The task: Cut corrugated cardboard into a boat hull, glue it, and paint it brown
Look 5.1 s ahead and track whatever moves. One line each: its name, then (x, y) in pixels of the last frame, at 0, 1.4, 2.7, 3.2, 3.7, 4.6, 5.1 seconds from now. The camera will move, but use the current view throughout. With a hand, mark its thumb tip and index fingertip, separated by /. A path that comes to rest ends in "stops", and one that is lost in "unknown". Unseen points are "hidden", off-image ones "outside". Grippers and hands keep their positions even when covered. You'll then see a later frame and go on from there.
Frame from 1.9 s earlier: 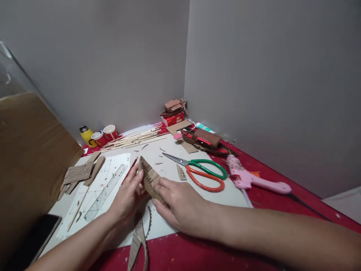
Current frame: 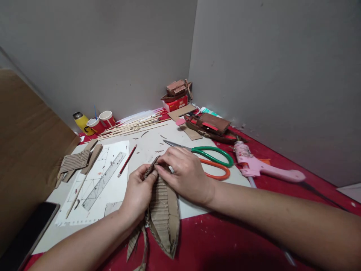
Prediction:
corrugated cardboard boat hull: (164, 209) (160, 206) (161, 210) (157, 216) (158, 203) (144, 191) (151, 197)
left hand: (162, 169)/(161, 168) (159, 165)/(161, 169) (159, 168)/(162, 173) (157, 173)/(159, 177) (152, 165)/(158, 169) (135, 155)/(158, 157) (148, 160)/(164, 169)
right hand: (157, 164)/(159, 165) (158, 165)/(156, 165) (161, 164)/(157, 169) (155, 169)/(153, 173) (163, 176)/(161, 178) (152, 164)/(154, 165) (172, 227)/(157, 220)

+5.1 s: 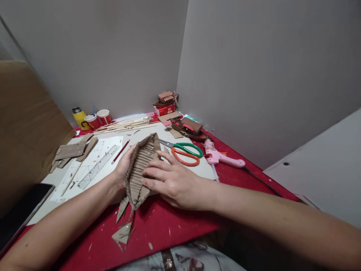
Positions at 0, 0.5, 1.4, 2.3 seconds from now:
corrugated cardboard boat hull: (141, 170) (132, 162) (135, 165) (139, 173)
pink hot glue gun: (219, 157) hidden hidden (163, 153)
left hand: (140, 145)/(152, 151) (130, 142)/(143, 146) (131, 141)/(143, 149) (137, 146)/(148, 154)
right hand: (155, 187)/(144, 184) (197, 153)/(189, 146) unknown

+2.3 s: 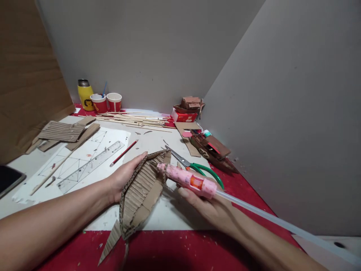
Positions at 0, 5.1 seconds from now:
corrugated cardboard boat hull: (143, 192) (157, 194)
left hand: (148, 154)/(161, 170) (155, 167)/(156, 169)
right hand: (177, 188)/(171, 187) (173, 184)/(168, 173)

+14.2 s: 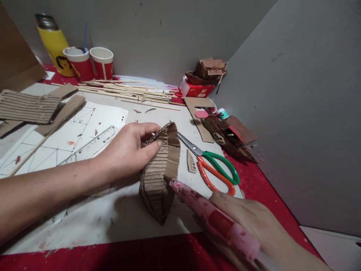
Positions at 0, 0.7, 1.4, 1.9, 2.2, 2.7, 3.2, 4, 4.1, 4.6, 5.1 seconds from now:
corrugated cardboard boat hull: (160, 172) (158, 158) (176, 208) (188, 212) (184, 205) (185, 214) (181, 212) (177, 203) (176, 203) (187, 197) (189, 194)
left hand: (164, 143)/(175, 144) (163, 128)/(167, 120) (181, 172)/(203, 173) (190, 188)/(192, 180) (185, 181)/(185, 174) (188, 183)/(184, 185) (184, 177)/(179, 184) (187, 169)/(180, 174) (186, 170)/(181, 174) (188, 183)/(183, 186) (190, 181)/(184, 183)

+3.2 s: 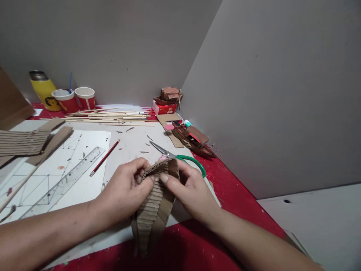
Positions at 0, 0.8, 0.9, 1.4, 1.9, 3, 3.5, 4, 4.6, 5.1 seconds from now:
corrugated cardboard boat hull: (155, 202) (152, 196) (152, 196) (159, 190) (160, 188) (164, 171) (164, 172) (165, 166) (166, 166) (169, 166)
left hand: (154, 176)/(153, 182) (155, 170)/(153, 175) (155, 171)/(153, 175) (158, 179)/(156, 183) (159, 178)/(156, 181) (156, 169)/(156, 175) (158, 172)/(159, 176) (158, 176)/(163, 170) (155, 174)/(158, 171) (156, 174)/(159, 177)
right hand: (159, 175)/(158, 174) (158, 175)/(152, 166) (158, 175)/(153, 168) (158, 174)/(154, 167) (160, 169)/(156, 163) (160, 173)/(158, 162) (159, 172)/(158, 165) (156, 177)/(157, 167) (152, 176)/(151, 168) (155, 176)/(153, 170)

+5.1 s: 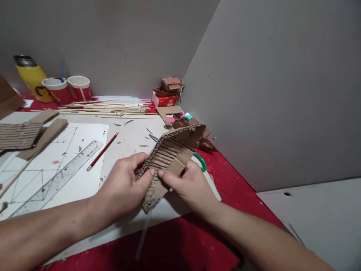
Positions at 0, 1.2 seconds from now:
corrugated cardboard boat hull: (170, 160) (168, 150)
left hand: (157, 169)/(159, 172) (154, 165)/(163, 159)

